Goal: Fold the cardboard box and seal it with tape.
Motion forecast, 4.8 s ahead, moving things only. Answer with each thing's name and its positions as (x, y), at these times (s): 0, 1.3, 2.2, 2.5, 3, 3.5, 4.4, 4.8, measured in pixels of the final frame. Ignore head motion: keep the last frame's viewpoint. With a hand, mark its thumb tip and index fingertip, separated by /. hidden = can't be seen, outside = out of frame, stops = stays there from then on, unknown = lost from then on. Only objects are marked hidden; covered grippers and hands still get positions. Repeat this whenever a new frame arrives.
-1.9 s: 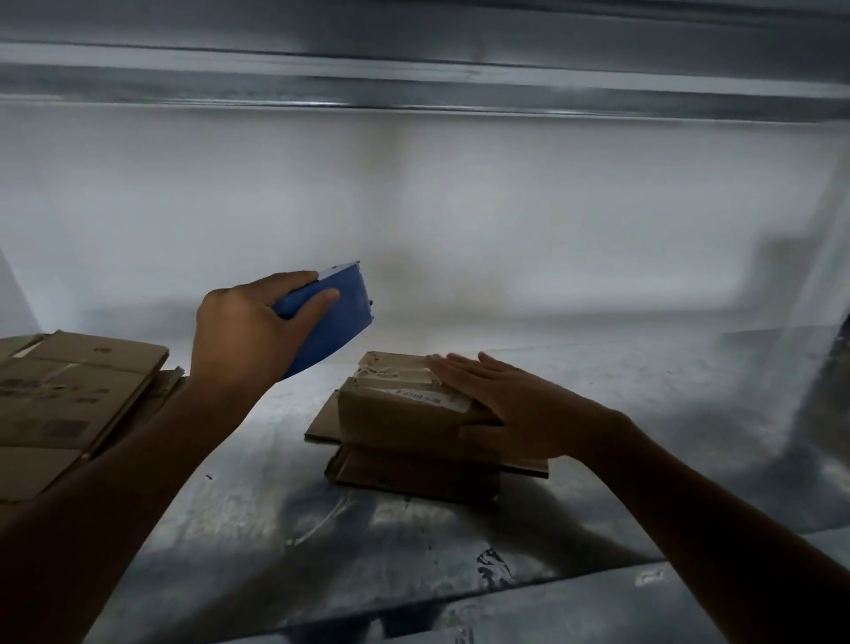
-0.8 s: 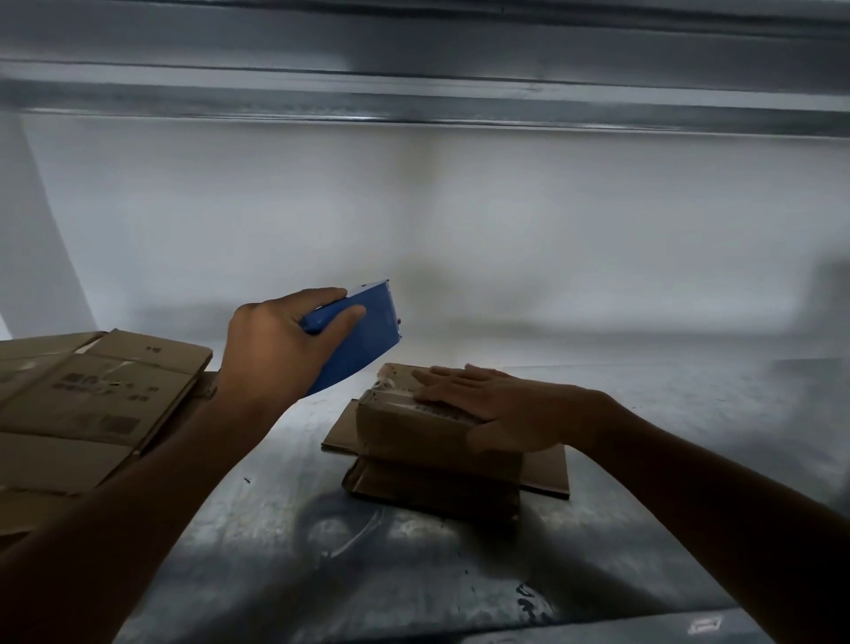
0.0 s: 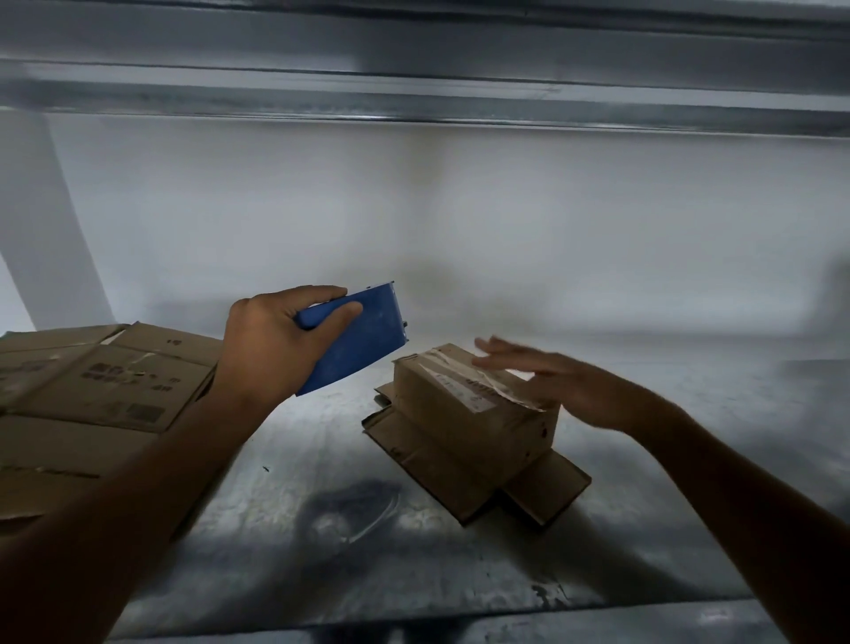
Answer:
blue tape dispenser: (351, 337) (385, 361) (412, 376) (404, 378) (406, 378) (345, 375) (317, 404) (314, 409)
small brown cardboard box: (471, 425) (494, 438) stops
left hand: (348, 307)/(341, 292) (365, 331)/(376, 309) (398, 345)/(408, 317) (379, 356)/(390, 323) (383, 362)/(396, 324) (341, 347)/(352, 328) (316, 365)/(331, 358) (319, 363)/(330, 360)
right hand: (506, 388)/(471, 369) (487, 372)/(470, 358) (487, 365)/(471, 366) (480, 373)/(465, 370) (490, 366)/(486, 360) (556, 365)/(554, 369) (521, 406)/(517, 414) (516, 402)/(511, 403)

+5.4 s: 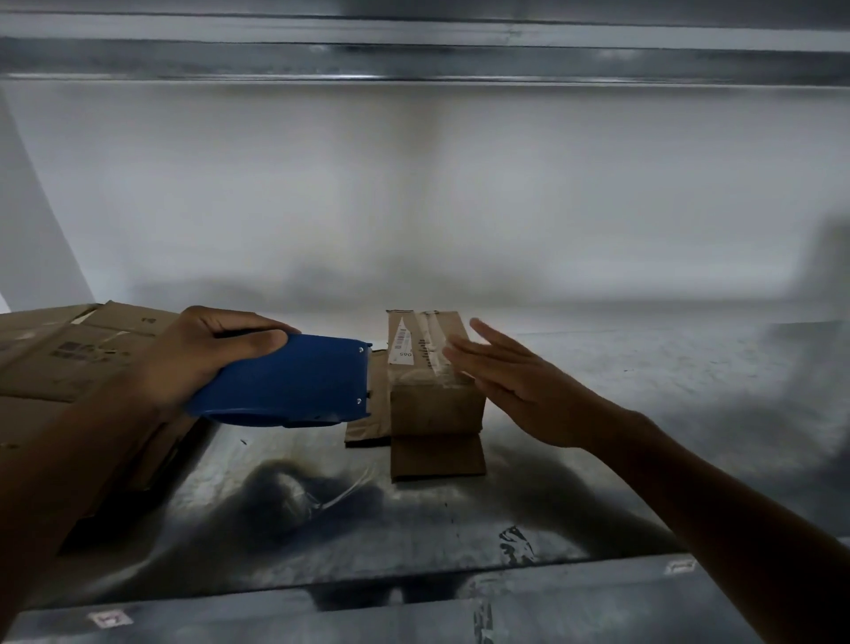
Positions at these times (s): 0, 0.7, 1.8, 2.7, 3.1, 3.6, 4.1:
blue tape dispenser: (284, 381) (293, 381) (292, 382) (314, 373) (315, 373) (278, 349) (282, 343)
small brown cardboard box: (430, 393) (433, 382) (415, 398) (415, 394) (421, 402) (413, 408) (408, 401)
left hand: (277, 337)/(297, 333) (288, 335)/(304, 335) (287, 336)/(302, 334) (338, 329)/(335, 330) (344, 329)/(339, 331) (284, 314)/(282, 306) (278, 303)/(279, 299)
right hand: (477, 371)/(446, 340) (473, 378)/(453, 337) (410, 376)/(390, 351) (394, 379)/(385, 348) (403, 390)/(389, 351) (398, 382)/(379, 354) (405, 383)/(369, 358)

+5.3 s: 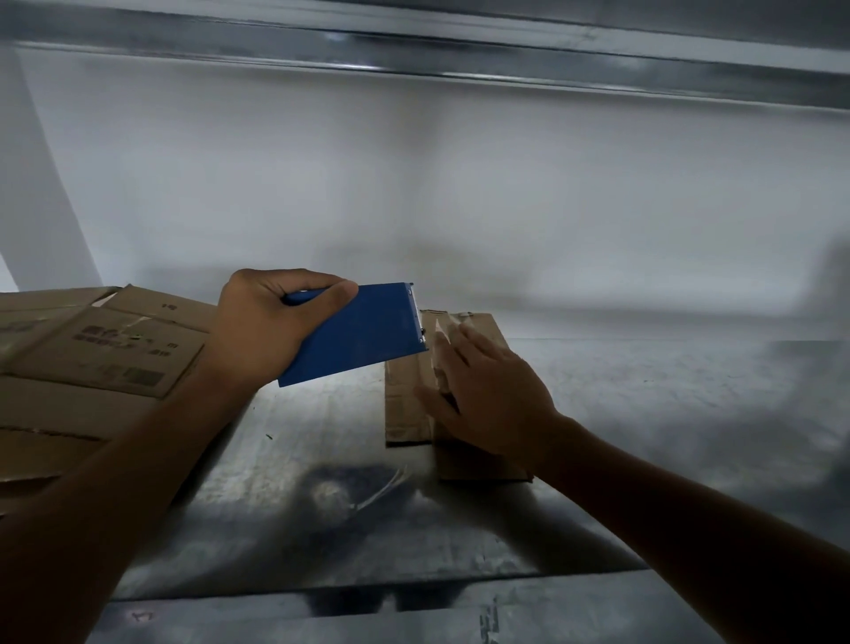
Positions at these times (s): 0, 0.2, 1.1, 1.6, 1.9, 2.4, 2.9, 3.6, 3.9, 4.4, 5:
blue tape dispenser: (351, 331) (346, 324) (353, 360) (354, 365) (363, 364) (393, 356) (397, 364) (328, 336) (325, 333) (312, 350) (333, 352)
small brown cardboard box: (462, 396) (464, 396) (510, 403) (486, 389) (484, 390) (505, 390) stops
left hand: (342, 282)/(349, 283) (337, 275)/(345, 275) (337, 325)/(354, 310) (333, 328)/(354, 311) (340, 327)/(362, 309) (362, 320)/(388, 298) (366, 335)/(392, 309) (313, 310)/(334, 287) (317, 301)/(323, 281) (299, 318)/(318, 302) (326, 319)/(340, 307)
right hand: (417, 382)/(441, 346) (452, 379)/(443, 349) (477, 389)/(452, 358) (501, 388)/(456, 359) (508, 387)/(462, 359) (494, 337)/(467, 324) (486, 354)/(476, 352) (539, 340)/(531, 343) (546, 359)/(541, 371) (525, 370)/(523, 378) (522, 368)/(520, 329)

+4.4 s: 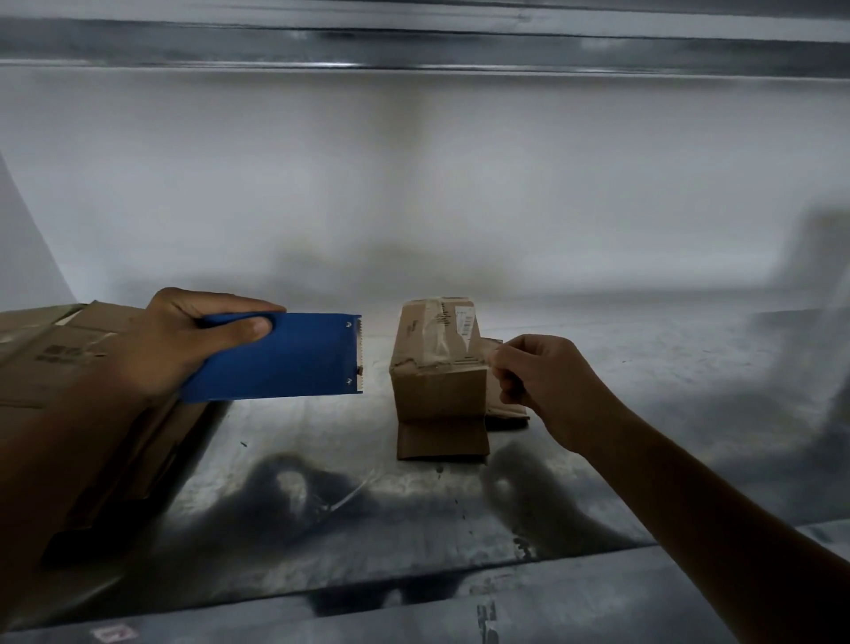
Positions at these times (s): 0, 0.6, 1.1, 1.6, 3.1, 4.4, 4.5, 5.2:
blue tape dispenser: (276, 356) (296, 357) (292, 354) (300, 356) (312, 361) (342, 364) (338, 369) (330, 382)
small brown cardboard box: (442, 378) (442, 378) (442, 378) (427, 369) (444, 381) (473, 378) (473, 377) (453, 400)
left hand: (260, 324)/(279, 307) (285, 324)/(301, 311) (284, 321)/(299, 310) (292, 318)/(306, 306) (313, 331)/(323, 316) (353, 338)/(340, 320) (353, 342)/(337, 332) (347, 382)/(322, 344)
right hand: (495, 360)/(493, 369) (492, 359)/(488, 320) (480, 361)/(464, 349) (423, 364)/(409, 332) (413, 385)/(405, 338) (404, 370)/(419, 355) (408, 366)/(416, 338) (445, 334)/(430, 310)

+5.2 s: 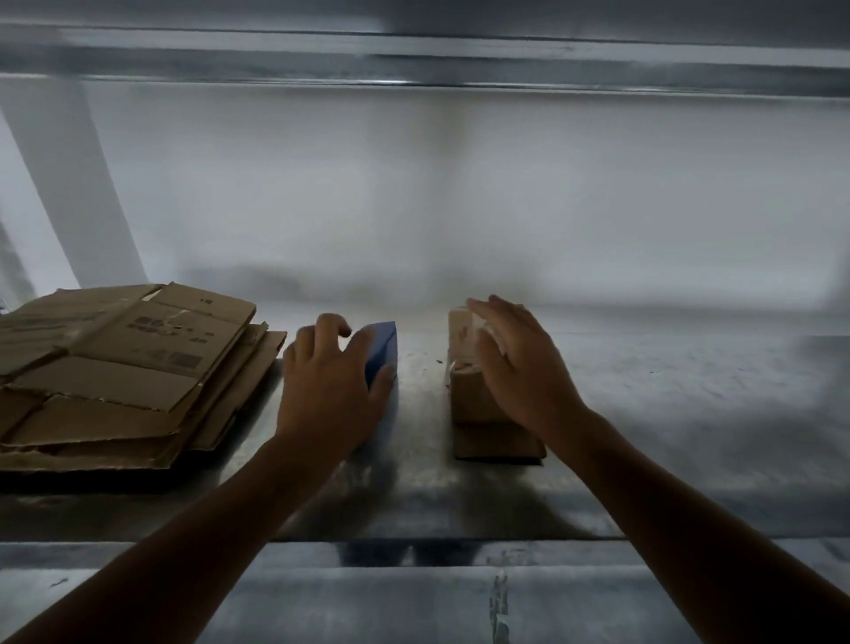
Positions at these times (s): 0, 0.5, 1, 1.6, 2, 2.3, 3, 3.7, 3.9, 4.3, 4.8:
blue tape dispenser: (372, 365) (358, 376) stops
small brown cardboard box: (483, 388) (491, 369) (502, 362) (518, 322) (498, 378) (480, 427) outside outside outside outside outside
left hand: (389, 364)/(368, 329) (477, 370)/(475, 333) (513, 374)/(474, 328) (455, 329)/(473, 340) (434, 365)/(449, 326) (494, 429)/(491, 377) (718, 428)/(650, 371) outside outside outside outside
right hand: (481, 326)/(468, 305) (511, 361)/(518, 333) (517, 351)/(504, 332) (613, 316)/(620, 282) (521, 368)/(532, 328) (530, 408)/(546, 352) outside outside outside outside outside

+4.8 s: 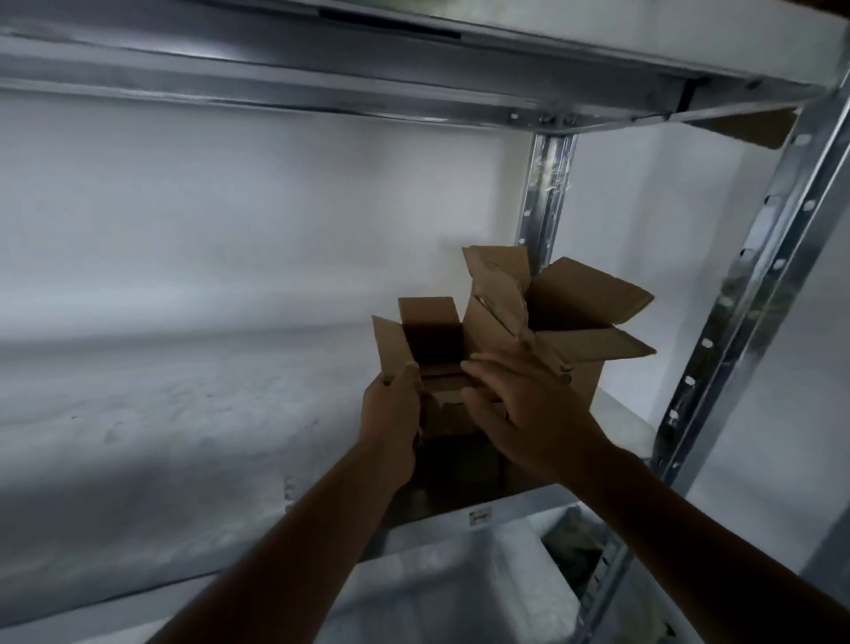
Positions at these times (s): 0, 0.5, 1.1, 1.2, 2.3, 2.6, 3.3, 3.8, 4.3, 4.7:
left hand: (416, 367)/(428, 374) (385, 354)/(389, 359) outside outside unknown
right hand: (464, 385)/(462, 365) (449, 365)/(436, 335) outside outside unknown

